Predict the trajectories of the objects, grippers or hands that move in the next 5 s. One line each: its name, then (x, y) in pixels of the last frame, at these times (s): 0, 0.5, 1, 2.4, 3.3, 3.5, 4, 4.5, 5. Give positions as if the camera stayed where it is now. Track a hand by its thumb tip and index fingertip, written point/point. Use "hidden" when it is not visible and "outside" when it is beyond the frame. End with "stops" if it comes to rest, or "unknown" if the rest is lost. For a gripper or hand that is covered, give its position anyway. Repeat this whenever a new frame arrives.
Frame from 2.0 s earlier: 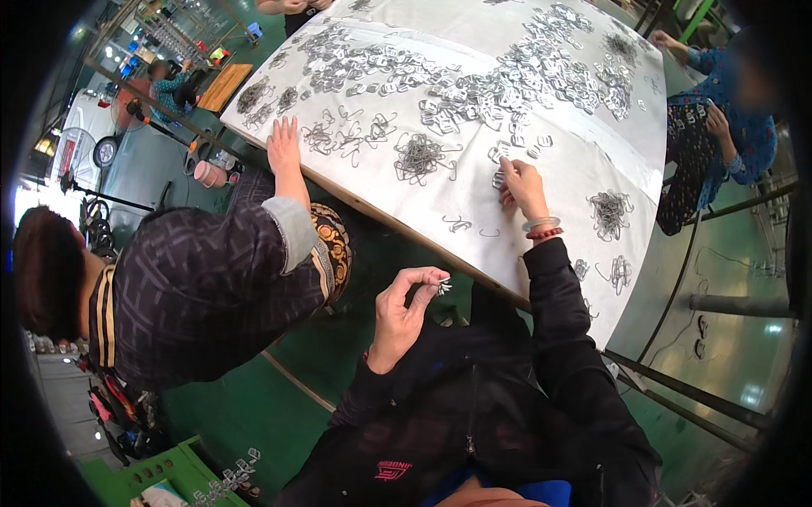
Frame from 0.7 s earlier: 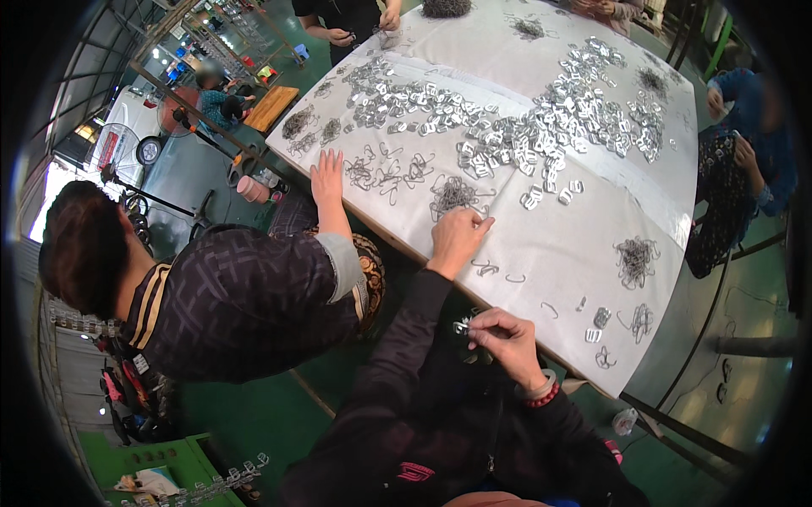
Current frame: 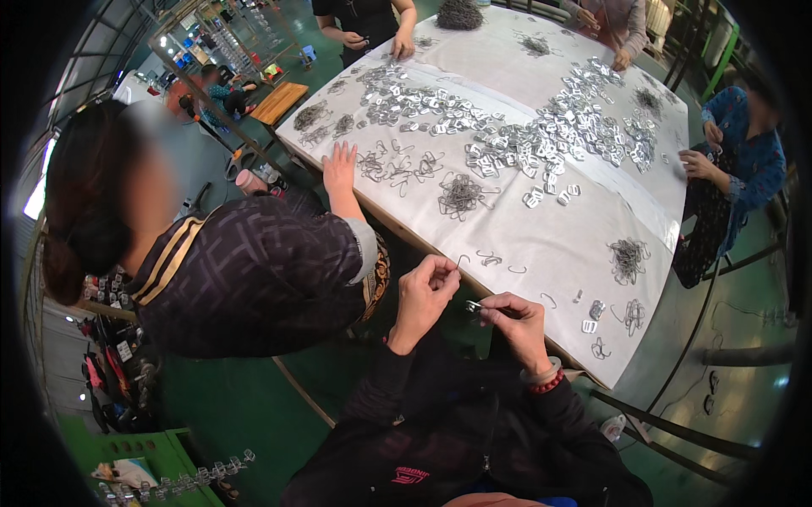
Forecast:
chain of metal buckles and wire hooks: (475, 308) (467, 316) (480, 312) (482, 305) (478, 308) (483, 306) (485, 302) (486, 313) (496, 303)
silver metal buckle: hidden hidden hidden (564, 197) (564, 197) (564, 197) (564, 197) (550, 209) (496, 292)
thin wire hook: (462, 261) (473, 301) hidden hidden hidden hidden hidden hidden hidden
thin wire hook: hidden hidden hidden hidden (466, 237) (479, 294) hidden hidden hidden
left hand: (453, 274)/(451, 270) (475, 315)/(472, 310) (474, 312)/(469, 306) (468, 300)/(459, 267) (461, 242)/(461, 240) (472, 300)/(467, 296) (480, 302)/(475, 298) (482, 313)/(479, 307) (493, 308)/(488, 301)
right hand: (485, 313)/(481, 305) (489, 310)/(488, 302) (530, 262)/(522, 252) (495, 306)/(492, 297) (486, 308)/(482, 300) (486, 306)/(486, 297) (529, 266)/(525, 257) (551, 212)/(548, 205) (507, 295)/(506, 283)

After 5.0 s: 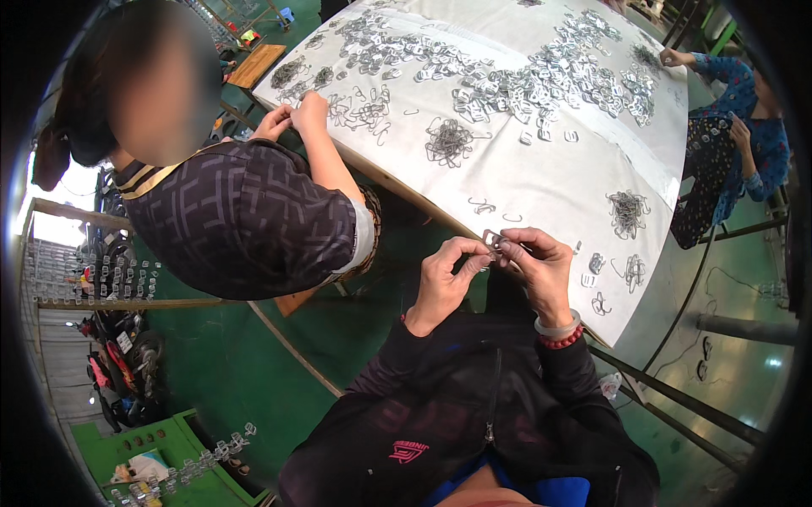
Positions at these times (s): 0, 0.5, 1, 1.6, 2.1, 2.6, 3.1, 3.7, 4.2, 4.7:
chain of metal buckles and wire hooks: (492, 253) (481, 252) (481, 264) (480, 261) (466, 251) (461, 230) (458, 241) (468, 253) (465, 255) (469, 267)
left hand: (489, 259)/(483, 251) (472, 248)/(467, 231) (475, 137)/(474, 138) (476, 260)/(470, 252) (464, 245)/(458, 240) (433, 212)/(429, 203) (454, 236)/(453, 230) (441, 168)/(439, 162) (418, 163)/(418, 162) (461, 256)/(456, 248)
right hand: (504, 245)/(502, 232) (494, 253)/(491, 244) (492, 263)/(490, 256) (486, 255)/(487, 245) (534, 168)/(527, 164) (521, 128)/(518, 121) (475, 227)/(467, 216) (480, 261)/(480, 249) stops

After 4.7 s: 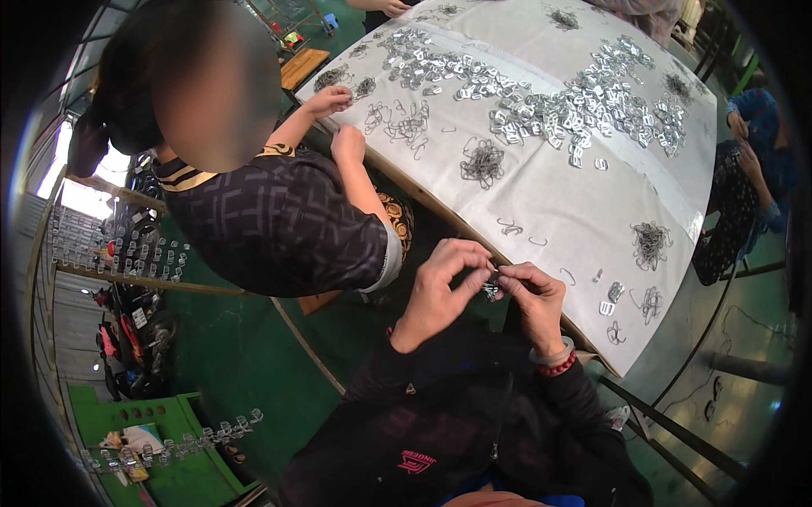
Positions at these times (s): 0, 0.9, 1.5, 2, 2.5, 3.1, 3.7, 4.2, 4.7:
chain of metal buckles and wire hooks: (492, 284) (472, 268) (465, 263) (371, 244) (188, 379) (152, 475) (170, 457) (183, 448) (183, 448)
left hand: (486, 272)/(482, 265) (474, 249)/(470, 249) (452, 241)/(452, 237) (235, 269)/(222, 264) (81, 440)/(76, 428) unknown
right hand: (503, 280)/(500, 271) (503, 168)/(500, 167) (537, 154)/(540, 149) (492, 189)/(491, 171) (450, 228)/(448, 225) (445, 222)/(442, 222) (440, 222)/(442, 217) (447, 219)/(444, 217) (442, 260)/(432, 259)

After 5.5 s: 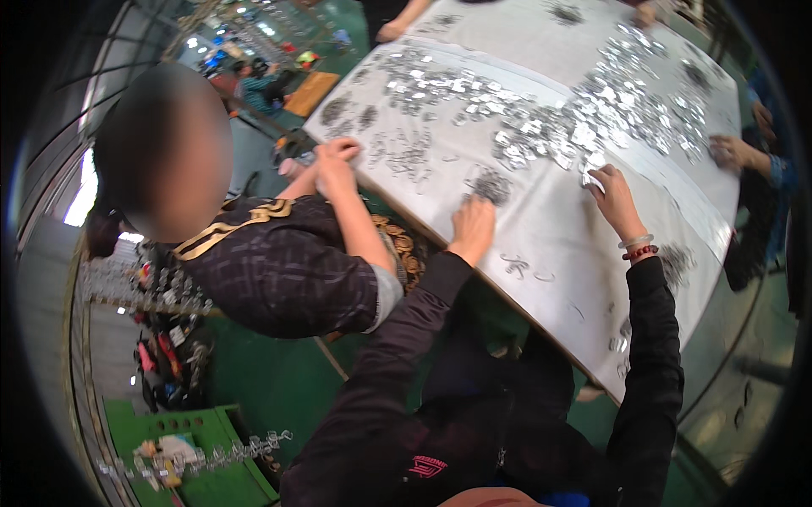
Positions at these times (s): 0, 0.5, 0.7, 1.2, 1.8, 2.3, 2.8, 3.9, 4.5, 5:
silver metal buckle: (589, 179) (596, 182) (602, 190) (578, 271) (480, 377) (494, 375) (494, 372) (543, 326) (491, 317) (426, 302)
left hand: (486, 214)/(482, 211) (458, 186)/(457, 187) (453, 202)/(451, 203) (483, 220)/(482, 218) (548, 269)/(550, 263) (587, 275)/(585, 270) (490, 210)/(475, 213) (499, 235)/(498, 233) (490, 292)/(481, 291) (427, 314)/(416, 310)
right hand: (595, 183)/(591, 174) (596, 192)/(594, 182) (599, 200)/(599, 186) (583, 276)/(582, 270) (487, 388)/(483, 381) (502, 379)/(497, 373) (498, 374)/(498, 371) (546, 336)/(545, 330) (504, 275)/(500, 263) (439, 307)/(441, 299)

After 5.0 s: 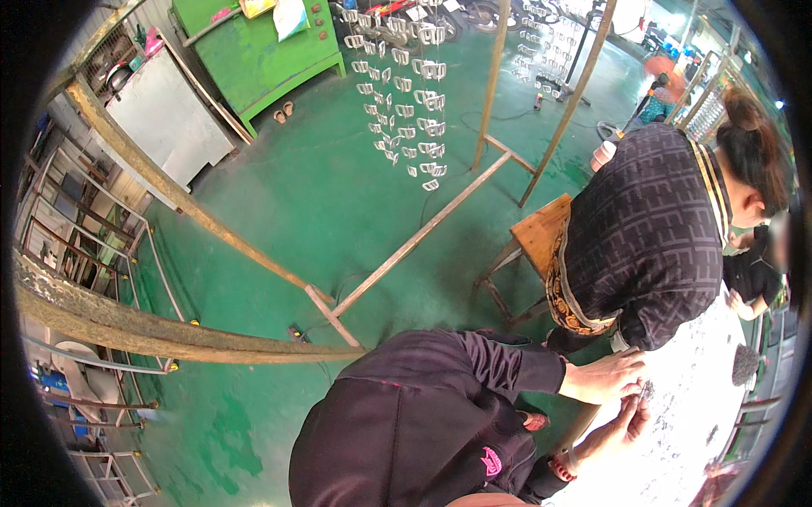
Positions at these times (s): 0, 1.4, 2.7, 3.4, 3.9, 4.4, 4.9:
chain of metal buckles and wire hooks: (431, 101) (451, 114) (470, 125) (396, 125) stops
silver metal buckle: (644, 393) (450, 211) (461, 208) (409, 196) hidden hidden hidden
left hand: (634, 392)/(635, 382) (435, 200)/(434, 198) (453, 212)/(450, 210) (421, 220)/(407, 214) (556, 386)/(556, 386) (569, 413)/(569, 409) (559, 374)/(557, 371)
right hand: (637, 400)/(637, 398) (446, 186)/(460, 178) (462, 204)/(457, 199) (559, 340)/(563, 321) outside (576, 488)/(579, 485) outside

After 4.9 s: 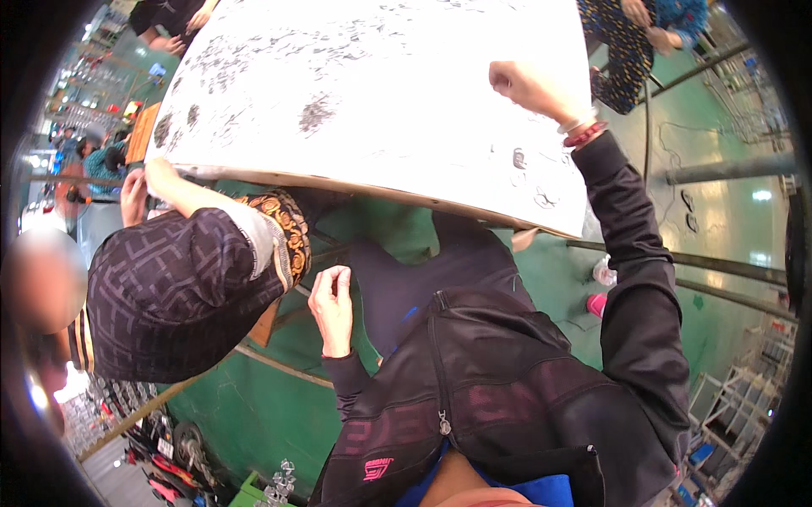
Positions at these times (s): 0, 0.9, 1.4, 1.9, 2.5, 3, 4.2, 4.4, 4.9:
silver metal buckle: (442, 48) (442, 48) (442, 48) (416, 72) (364, 156) (346, 183) hidden hidden hidden
silver metal buckle: hidden hidden hidden hidden hidden (417, 52) (346, 173) (347, 181) (350, 198)
thin wire hook: hidden hidden hidden hidden hidden hidden (311, 131) (314, 133) (313, 155)
left hand: (345, 272)/(344, 271) (333, 203)/(329, 199) (330, 136)/(330, 134) (346, 162)/(344, 161) (356, 150)/(354, 146) (336, 185)/(337, 180) (311, 142)/(309, 138) (317, 139)/(313, 136) (311, 167)/(315, 164)
right hand: (497, 87)/(498, 83) (457, 143)/(452, 136) (471, 92)/(465, 77) (423, 71)/(415, 69) (374, 156)/(369, 151) (418, 50)/(423, 48) (359, 170)/(355, 162) (357, 181)/(353, 173) (360, 196)/(356, 190)

